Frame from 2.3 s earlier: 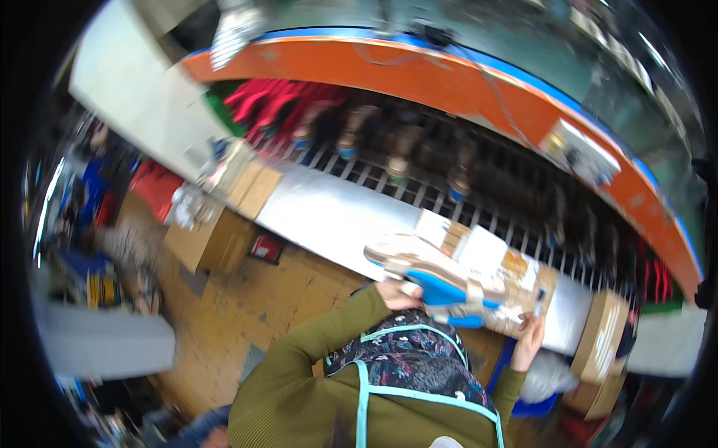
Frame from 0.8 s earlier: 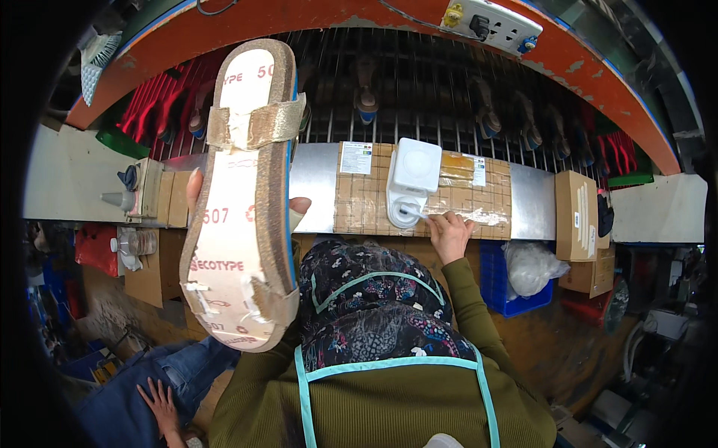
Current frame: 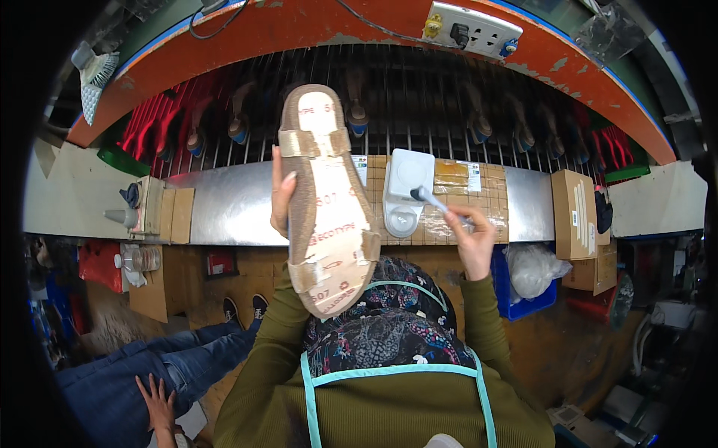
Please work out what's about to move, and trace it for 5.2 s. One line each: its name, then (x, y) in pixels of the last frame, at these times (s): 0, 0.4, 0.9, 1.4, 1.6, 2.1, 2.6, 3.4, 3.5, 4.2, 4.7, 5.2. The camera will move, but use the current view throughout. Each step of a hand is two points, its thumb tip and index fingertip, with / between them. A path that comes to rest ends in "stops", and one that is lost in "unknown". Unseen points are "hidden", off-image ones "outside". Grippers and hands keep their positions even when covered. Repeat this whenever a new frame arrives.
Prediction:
gold-strap sandal on blue last: (325, 202) (358, 206) (368, 213) (379, 217) (381, 217) (380, 207) (367, 207) (367, 201) (368, 199) (369, 191) (341, 197) (280, 217)
pale blue toothbrush: (440, 206) (399, 184) (428, 157) (436, 176) (441, 188) (441, 161) (414, 194) (415, 216) (416, 220) (418, 246) (448, 242) (430, 193)
left hand: (344, 206)/(292, 174) (353, 208)/(336, 185) (366, 214)/(358, 204) (385, 217)/(374, 205) (385, 214)/(376, 203) (351, 197)/(341, 144) (367, 202)/(360, 195) (370, 197)/(360, 185) (371, 194)/(359, 180) (378, 184)/(362, 157) (335, 192)/(330, 172) (282, 216)/(258, 200)
right hand: (445, 214)/(447, 207) (411, 200)/(416, 186) (439, 167)/(449, 154) (454, 184)/(462, 169) (456, 191)/(465, 176) (459, 173)/(465, 162) (427, 207)/(431, 196) (426, 225)/(434, 212) (425, 230)/(433, 218) (429, 246)/(439, 235) (448, 249)/(447, 247) (436, 208)/(434, 205)

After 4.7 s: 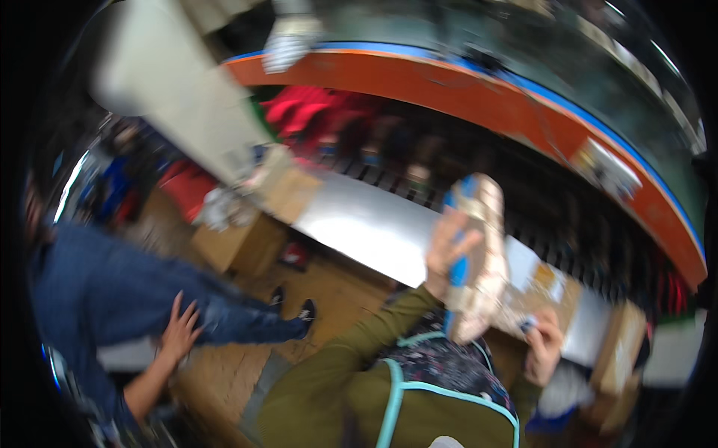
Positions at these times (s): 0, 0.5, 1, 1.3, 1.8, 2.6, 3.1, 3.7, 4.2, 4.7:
gold-strap sandal on blue last: (475, 258) (421, 249) (458, 255) (470, 254) (476, 257) (480, 257) (480, 257) (474, 247) (487, 244) (481, 245)
pale blue toothbrush: (527, 326) (524, 285) (506, 319) (498, 308) (511, 310) (510, 296) (513, 296) (507, 304) (513, 296) (512, 292)
left hand: (470, 251)/(478, 236) (420, 249)/(415, 227) (470, 254)/(448, 218) (483, 252)/(463, 212) (487, 255)/(475, 221) (484, 251)/(487, 231) (485, 248)/(486, 224) (477, 239)/(481, 216) (487, 234)/(486, 204) (491, 242)/(484, 208)
right hand: (525, 331)/(525, 329) (524, 298)/(522, 295) (509, 327)/(509, 329) (504, 316)/(504, 316) (514, 321)/(510, 319) (515, 308)/(525, 300) (519, 308)/(525, 301) (510, 317)/(520, 310) (514, 307)/(526, 298) (513, 303)/(528, 293)

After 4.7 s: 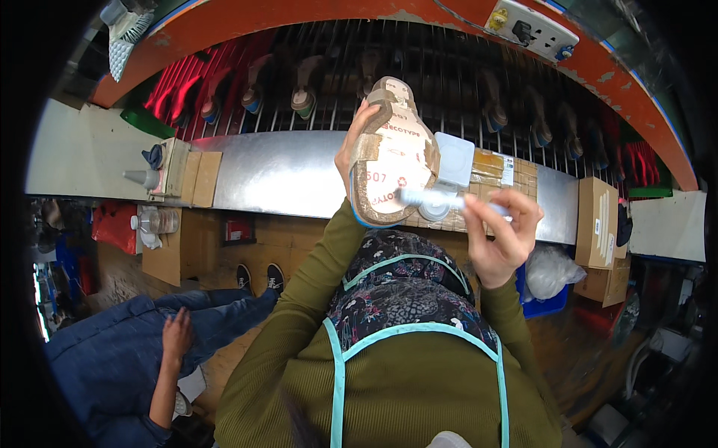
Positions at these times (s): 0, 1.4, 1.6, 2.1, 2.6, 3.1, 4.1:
gold-strap sandal on blue last: (393, 155) (379, 164) (378, 165) (309, 187) (255, 260) (262, 231) (307, 175)
pale blue toothbrush: (449, 202) (451, 212) (432, 235) (433, 202) (349, 129) (450, 190) (448, 219)
left hand: (405, 148)/(382, 110) (387, 152)/(382, 112) (395, 162)/(379, 118) (319, 179)/(302, 146) (224, 293)/(237, 242) (220, 248)/(243, 205) (260, 152)/(327, 142)
right hand: (455, 214)/(469, 199) (453, 224)/(469, 209) (441, 242)/(449, 228) (437, 210)/(436, 205) (362, 147)/(356, 142) (456, 203)/(452, 200) (458, 227)/(452, 232)

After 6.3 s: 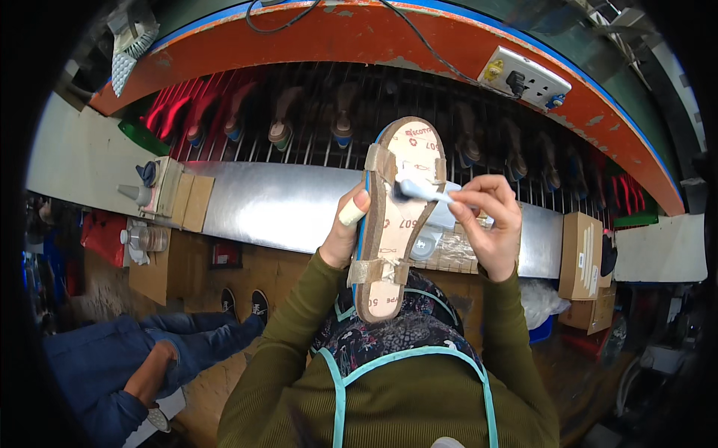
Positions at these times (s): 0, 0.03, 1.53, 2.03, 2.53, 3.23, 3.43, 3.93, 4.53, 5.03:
gold-strap sandal on blue last: (395, 218) (395, 218) (387, 211) (397, 210) (386, 195) (373, 191) (353, 183) (349, 179) (357, 179) (370, 194)
pale blue toothbrush: (434, 196) (433, 200) (418, 217) (426, 197) (417, 219) (416, 189) (408, 246) (405, 251) (404, 244) (403, 278)
left hand: (361, 190)/(396, 180) (361, 186)/(398, 179) (349, 168)/(392, 167) (367, 175)/(395, 179) (354, 158)/(383, 164) (331, 152)/(370, 149) (312, 153)/(351, 148) (309, 153)/(341, 152) (317, 133)/(357, 126) (334, 144)/(379, 143)
right hand: (449, 203)/(452, 192) (448, 209)/(450, 199) (433, 229)/(437, 218) (441, 209)/(446, 195) (434, 227)/(437, 213) (434, 202)/(437, 189) (426, 251)/(427, 240) (411, 261)/(417, 246) (417, 253)/(422, 240) (417, 282)/(418, 270)

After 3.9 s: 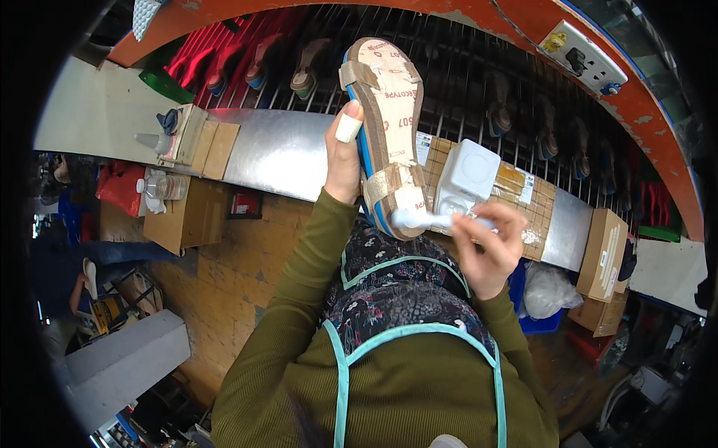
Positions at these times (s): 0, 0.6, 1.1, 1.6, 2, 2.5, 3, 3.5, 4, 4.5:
gold-strap sandal on blue last: (387, 137) (395, 140) (408, 162) (431, 175) (445, 177) (371, 139) (354, 134) (406, 125) (411, 101) (416, 107)
pale blue toothbrush: (440, 221) (440, 213) (435, 249) (455, 235) (461, 201) (442, 237) (450, 204) (450, 101) (508, 178) hidden
left hand: (346, 103)/(380, 108) (357, 83)/(400, 83) (375, 97)/(422, 103) (396, 109)/(444, 119) (403, 126)/(441, 131) (315, 148)/(343, 120) (280, 170)/(320, 122) (355, 135)/(390, 123) (396, 100)/(418, 110) (402, 107)/(414, 107)
right hand: (445, 232)/(454, 217) (452, 224)/(461, 211) (448, 255)/(453, 243) (463, 248)/(474, 235) (472, 217)/(480, 205) (451, 245)/(457, 234) (459, 223)/(467, 211) (459, 115)/(463, 105) (508, 192)/(509, 189) (478, 120)/(489, 122)

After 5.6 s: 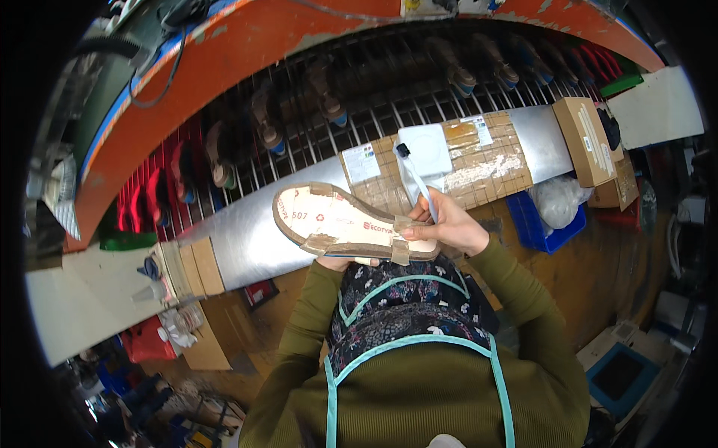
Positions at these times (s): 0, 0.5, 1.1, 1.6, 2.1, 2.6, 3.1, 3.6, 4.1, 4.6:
pale blue toothbrush: (417, 179) (404, 188) (456, 202) (442, 196) (448, 203) (437, 190) (411, 128) (403, 152) (408, 146) (399, 204)
gold-strap sandal on blue last: (353, 226) (354, 234) (311, 239) (258, 256) (271, 267) (375, 210) (377, 220) (370, 219) (373, 211) (363, 226)
left hand: (369, 250)/(357, 209) (379, 262)/(364, 220) (310, 308)/(273, 189) (289, 340)/(204, 240) (290, 307)/(203, 263) (364, 200)/(327, 166) (377, 219)/(359, 220) (370, 215)/(351, 215) (369, 208)/(342, 190) (357, 225)/(336, 225)
right hand: (402, 232)/(412, 212) (396, 245)/(408, 215) (464, 205)/(465, 207) (449, 199)/(451, 198) (458, 204)/(453, 213) (453, 200)/(459, 184) (426, 140)/(431, 122) (425, 155)/(421, 136) (428, 147)/(431, 129) (421, 210)/(420, 196)

